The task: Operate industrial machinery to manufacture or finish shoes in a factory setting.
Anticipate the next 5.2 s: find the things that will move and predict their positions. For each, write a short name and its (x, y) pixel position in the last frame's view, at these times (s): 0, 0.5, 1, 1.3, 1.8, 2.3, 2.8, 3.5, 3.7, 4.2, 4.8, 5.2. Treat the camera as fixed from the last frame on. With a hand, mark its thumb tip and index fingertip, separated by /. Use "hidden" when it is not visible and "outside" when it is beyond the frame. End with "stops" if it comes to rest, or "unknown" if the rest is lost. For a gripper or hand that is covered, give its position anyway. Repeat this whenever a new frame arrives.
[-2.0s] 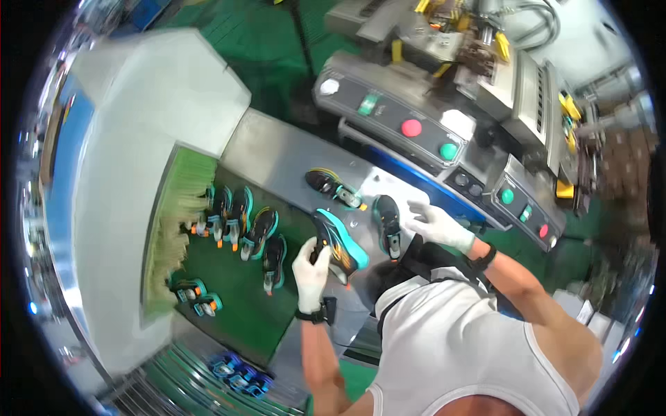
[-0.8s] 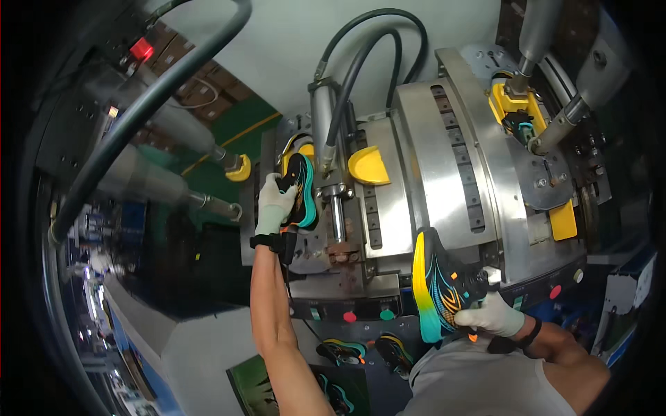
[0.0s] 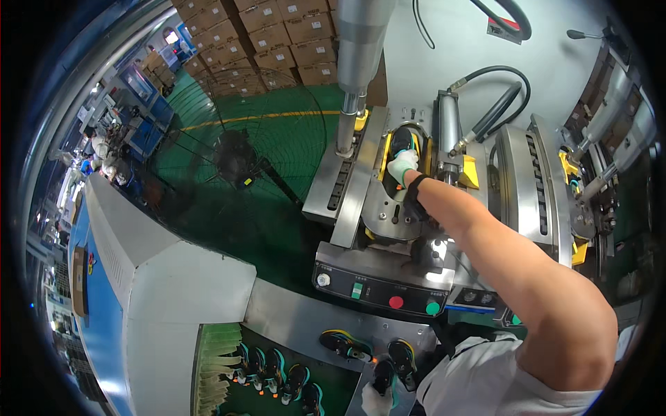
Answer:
black sneaker with teal and yellow sole: (384, 379) (383, 375) (386, 366) (392, 363) (381, 375) (483, 363) hidden hidden hidden hidden hidden hidden
black sneaker with teal and yellow sole: (403, 362) (403, 362) (403, 362) (403, 362) (397, 357) (514, 387) hidden hidden hidden hidden hidden hidden
left hand: (392, 386)/(376, 381) (398, 384)/(374, 382) (400, 375)/(378, 375) (404, 374)/(381, 367) (383, 386)/(378, 382) (478, 377)/(478, 364) unknown
right hand: (395, 162)/(409, 154) (398, 169)/(401, 169) (368, 150)/(378, 141) (426, 287)/(423, 253) (398, 360)/(406, 343) (507, 387)/(510, 371) unknown

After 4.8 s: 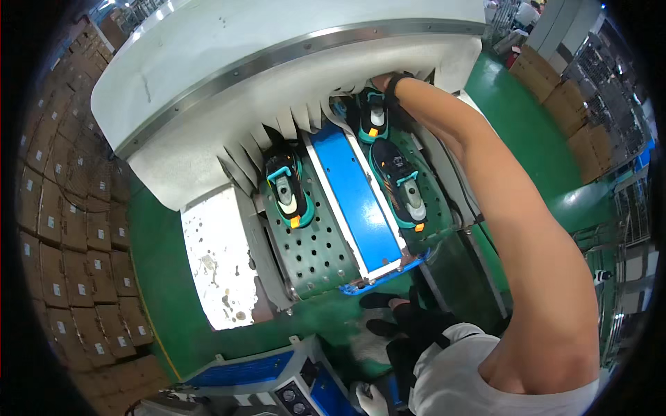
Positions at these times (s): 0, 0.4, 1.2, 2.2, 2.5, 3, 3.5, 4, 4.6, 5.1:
black sneaker with teal and yellow sole: (399, 184) (399, 184) (401, 198) (407, 198) (403, 184) (402, 182) (406, 206) (406, 206) (406, 220) (387, 206)
black sneaker with teal and yellow sole: (374, 114) (375, 127) (369, 138) (369, 118) (367, 108) (376, 113) hidden hidden hidden hidden
left hand: (372, 387)/(361, 384) (407, 316)/(386, 294) (441, 236)/(440, 195) (438, 236)/(434, 199) (435, 226)/(429, 190) (427, 221)/(419, 184) (435, 277)/(412, 250) (401, 325)/(378, 308) (437, 254)/(422, 227) (420, 237)/(398, 207)
right hand: (351, 78)/(355, 72) (360, 71)/(363, 64) (338, 39)/(342, 35) (330, 49)/(325, 43) (336, 58)/(330, 52) (336, 91)/(328, 83) (355, 123)/(347, 110) (357, 143)/(348, 129) (335, 163)/(331, 149) (493, 146)/(483, 131)

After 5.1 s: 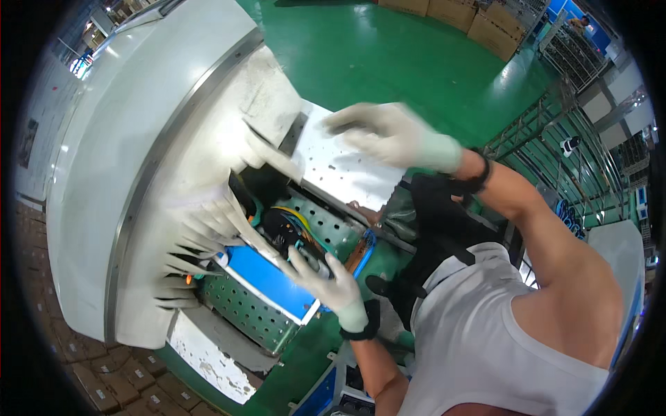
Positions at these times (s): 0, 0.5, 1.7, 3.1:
black sneaker with teal and yellow sole: (295, 237) (277, 305) hidden hidden
left hand: (328, 260)/(287, 254) (413, 284)/(397, 286) (270, 71)/(263, 78) (115, 58)/(110, 65)
right hand: (342, 140)/(326, 127) (431, 102)/(433, 107) (316, 37)/(318, 40) (117, 87)/(117, 96)

